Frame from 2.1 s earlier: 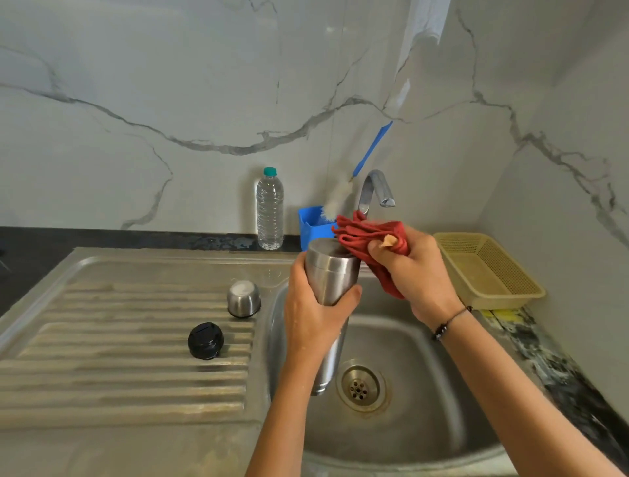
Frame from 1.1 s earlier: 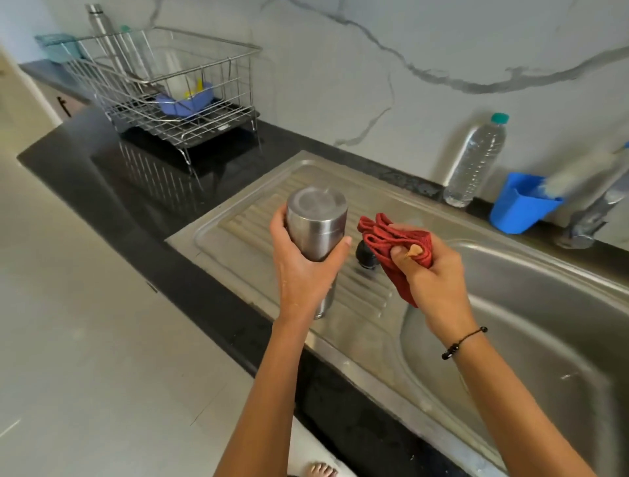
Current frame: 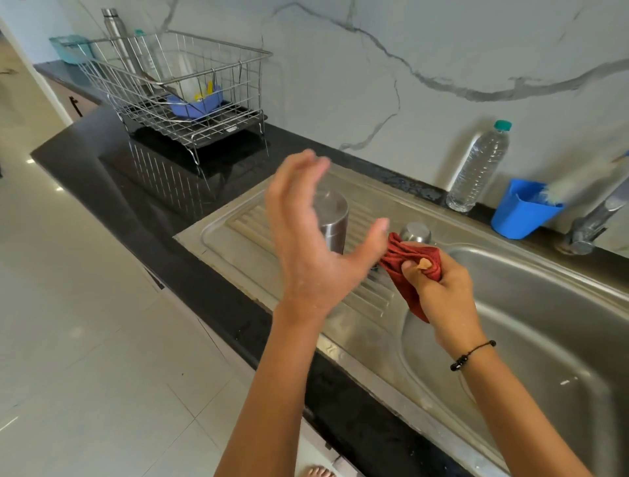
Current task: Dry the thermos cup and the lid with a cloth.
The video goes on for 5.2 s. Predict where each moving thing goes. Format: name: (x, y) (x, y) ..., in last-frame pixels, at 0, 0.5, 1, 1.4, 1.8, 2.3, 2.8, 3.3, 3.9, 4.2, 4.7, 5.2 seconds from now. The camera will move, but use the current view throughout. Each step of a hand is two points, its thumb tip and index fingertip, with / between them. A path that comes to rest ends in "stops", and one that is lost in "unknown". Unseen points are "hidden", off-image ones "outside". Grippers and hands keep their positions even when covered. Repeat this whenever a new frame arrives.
black stopper lid: (373, 250) (373, 250) (454, 250) (490, 277) (468, 298) (470, 298) (492, 297) (499, 293) (507, 287) (512, 293) (520, 303) (500, 276)
red cloth: (411, 269) (489, 312) (546, 305) (520, 257) (495, 278) (494, 275) (518, 288) (511, 283) (581, 280) (518, 286) (564, 333) (538, 299)
left hand: (382, 203)/(328, 157) (398, 263)/(386, 234) (450, 232)/(452, 241) (510, 235)/(531, 253) (490, 258)/(522, 273) (486, 252)/(508, 276) (496, 268)/(511, 287) (490, 258)/(510, 274) (506, 260)/(513, 270) (484, 255)/(489, 268) (529, 273)/(525, 292) (493, 253)/(507, 269)
right hand: (404, 259)/(402, 245) (484, 304)/(482, 293) (542, 307)/(545, 283) (525, 279)/(524, 239) (510, 298)/(495, 267) (516, 296)/(495, 263) (530, 303)/(516, 281) (527, 301)/(504, 276) (584, 286)/(566, 253) (528, 296)/(511, 291) (559, 340)/(554, 325) (548, 302)/(530, 286)

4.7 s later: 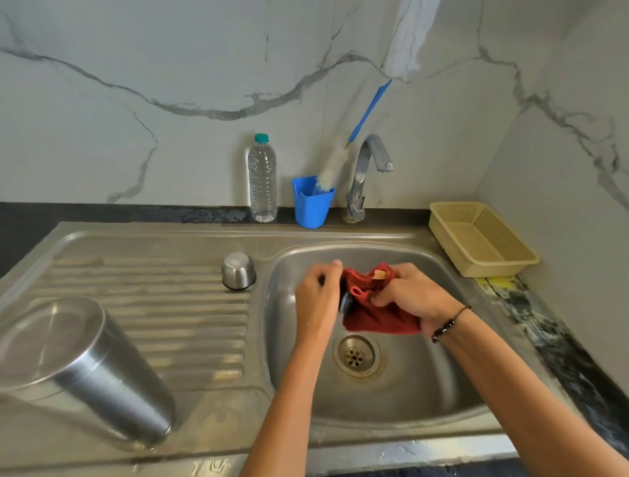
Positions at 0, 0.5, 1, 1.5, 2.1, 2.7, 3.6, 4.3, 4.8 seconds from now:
black stopper lid: (341, 293) (316, 281) (316, 271) (306, 277) (316, 262) (307, 260) (305, 283) (294, 275) (303, 252)
red cloth: (376, 300) (349, 286) (356, 286) (341, 275) (348, 257) (347, 287) (319, 267) (307, 253) (343, 232)
left hand: (335, 263)/(340, 279) (303, 261)/(319, 270) (294, 251)/(309, 262) (305, 254)/(304, 256) (289, 234)/(317, 250) (285, 244)/(305, 239) (297, 259)/(309, 253) (292, 240)/(288, 240) (289, 242)/(284, 238)
right hand: (376, 307)/(368, 298) (356, 285)/(339, 278) (353, 294)/(338, 278) (341, 283)/(322, 261) (351, 268)/(334, 239) (349, 297)/(331, 268) (330, 276)/(306, 248) (317, 266)/(293, 231) (348, 248)/(338, 206)

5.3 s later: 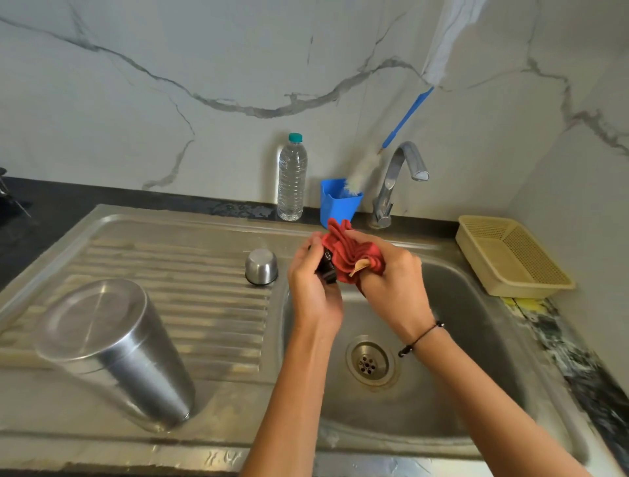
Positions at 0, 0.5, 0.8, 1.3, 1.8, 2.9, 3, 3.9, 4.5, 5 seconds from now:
black stopper lid: (327, 268) (333, 252) (329, 275) (324, 268) (331, 265) hidden hidden hidden (307, 279) (322, 289)
red cloth: (351, 254) (364, 236) (350, 259) (346, 247) (358, 258) (328, 268) (324, 269) (327, 271) (326, 291) (337, 268)
left hand: (324, 238)/(338, 233) (340, 237)/(338, 218) (330, 250)/(350, 237) (318, 245)/(342, 238) (314, 251)/(346, 245) (311, 251)/(334, 250) (311, 252)/(336, 248) (313, 256)/(330, 252) (309, 261)/(336, 263) (317, 256)/(337, 254)
right hand: (356, 263)/(340, 228) (381, 248)/(365, 205) (364, 278)/(351, 234) (360, 261)/(347, 222) (367, 271)/(354, 236) (344, 284)/(326, 252) (337, 288)/(321, 256) (339, 285)/(325, 253) (339, 309)/(322, 272) (350, 278)/(331, 249)

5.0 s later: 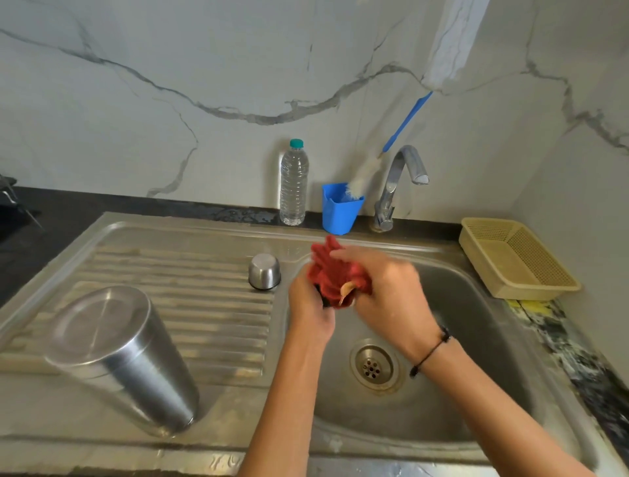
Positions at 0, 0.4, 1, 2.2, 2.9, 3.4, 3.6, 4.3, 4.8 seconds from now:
black stopper lid: (323, 293) (337, 300) (337, 258) (345, 257) (337, 270) (254, 301) (247, 318) (242, 323) (239, 326)
small steel thermos cup: (264, 271) (264, 271) (264, 271) (264, 271) (264, 271) (264, 271) (264, 271) (264, 271) (298, 273)
red cloth: (337, 272) (345, 279) (373, 264) (380, 247) (371, 257) (309, 303) (302, 310) (317, 308) (341, 289)
left hand: (319, 261)/(337, 258) (329, 263)/(349, 254) (355, 249)/(353, 243) (359, 248)/(355, 247) (353, 279)/(344, 257) (265, 304)/(245, 290) (260, 318)/(235, 305) (257, 284)/(222, 266) (279, 263)/(260, 251)
right hand: (350, 283)/(331, 254) (352, 278)/(338, 257) (371, 267)/(356, 236) (384, 248)/(369, 221) (372, 259)/(356, 238) (312, 312)/(297, 291) (310, 321)/(293, 298) (327, 316)/(307, 295) (345, 297)/(330, 275)

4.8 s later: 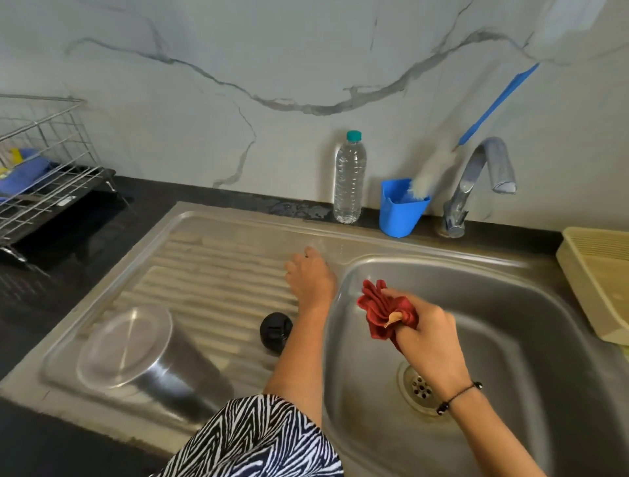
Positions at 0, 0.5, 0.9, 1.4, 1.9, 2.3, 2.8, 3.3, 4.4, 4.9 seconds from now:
small steel thermos cup: (341, 286) (378, 293) (398, 307) (429, 327) (407, 318) (391, 311) (374, 310) (404, 301) (383, 297) (414, 281)
red cloth: (386, 311) (414, 260) (391, 306) (451, 307) (432, 299) (434, 310) (404, 297) (426, 293) (416, 289) (467, 287)
left hand: (326, 267)/(308, 252) (384, 267)/(388, 259) (382, 284)/(393, 276) (414, 288)/(445, 278) (393, 257)/(424, 253) (382, 281)/(390, 286) (368, 274)/(392, 266) (375, 262)/(402, 281) (376, 268)/(392, 261) (414, 258)/(402, 268)
right hand: (390, 320)/(376, 293) (427, 286)/(418, 232) (420, 335)/(389, 281) (465, 319)/(435, 275) (462, 321)/(418, 265) (434, 320)/(406, 285) (419, 311)/(388, 268) (431, 307)/(421, 265) (427, 310)/(403, 262) (458, 296)/(456, 253)

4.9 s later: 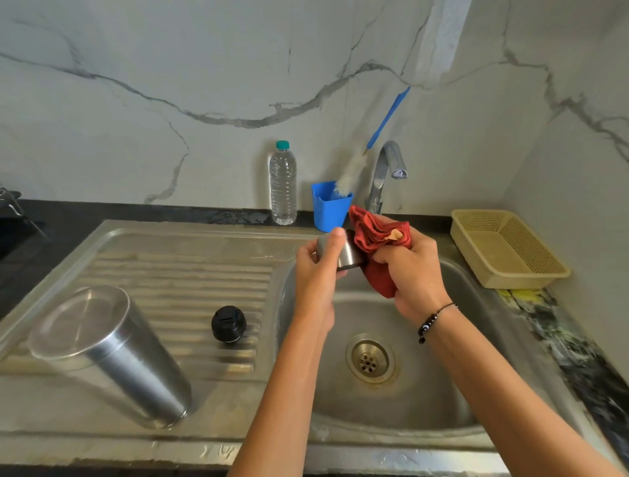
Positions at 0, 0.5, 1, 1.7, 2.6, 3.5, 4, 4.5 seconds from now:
small steel thermos cup: (343, 251) (332, 259) (325, 254) (334, 251) hidden (315, 252) (325, 267) (287, 259)
red cloth: (379, 244) (355, 239) (350, 230) (365, 236) (338, 248) (353, 244) (334, 243) (329, 255)
left hand: (339, 229)/(333, 242) (329, 229)/(348, 229) (313, 233)/(330, 232) (327, 241)/(344, 242) (361, 268)/(334, 238) (321, 240)/(335, 233) (356, 267)/(340, 238) (295, 245)/(270, 236)
right hand: (375, 254)/(368, 218) (363, 251)/(343, 218) (358, 242)/(338, 208) (371, 248)/(353, 214) (358, 265)/(324, 237) (359, 250)/(336, 222) (349, 245)/(321, 224) (337, 265)/(319, 252)

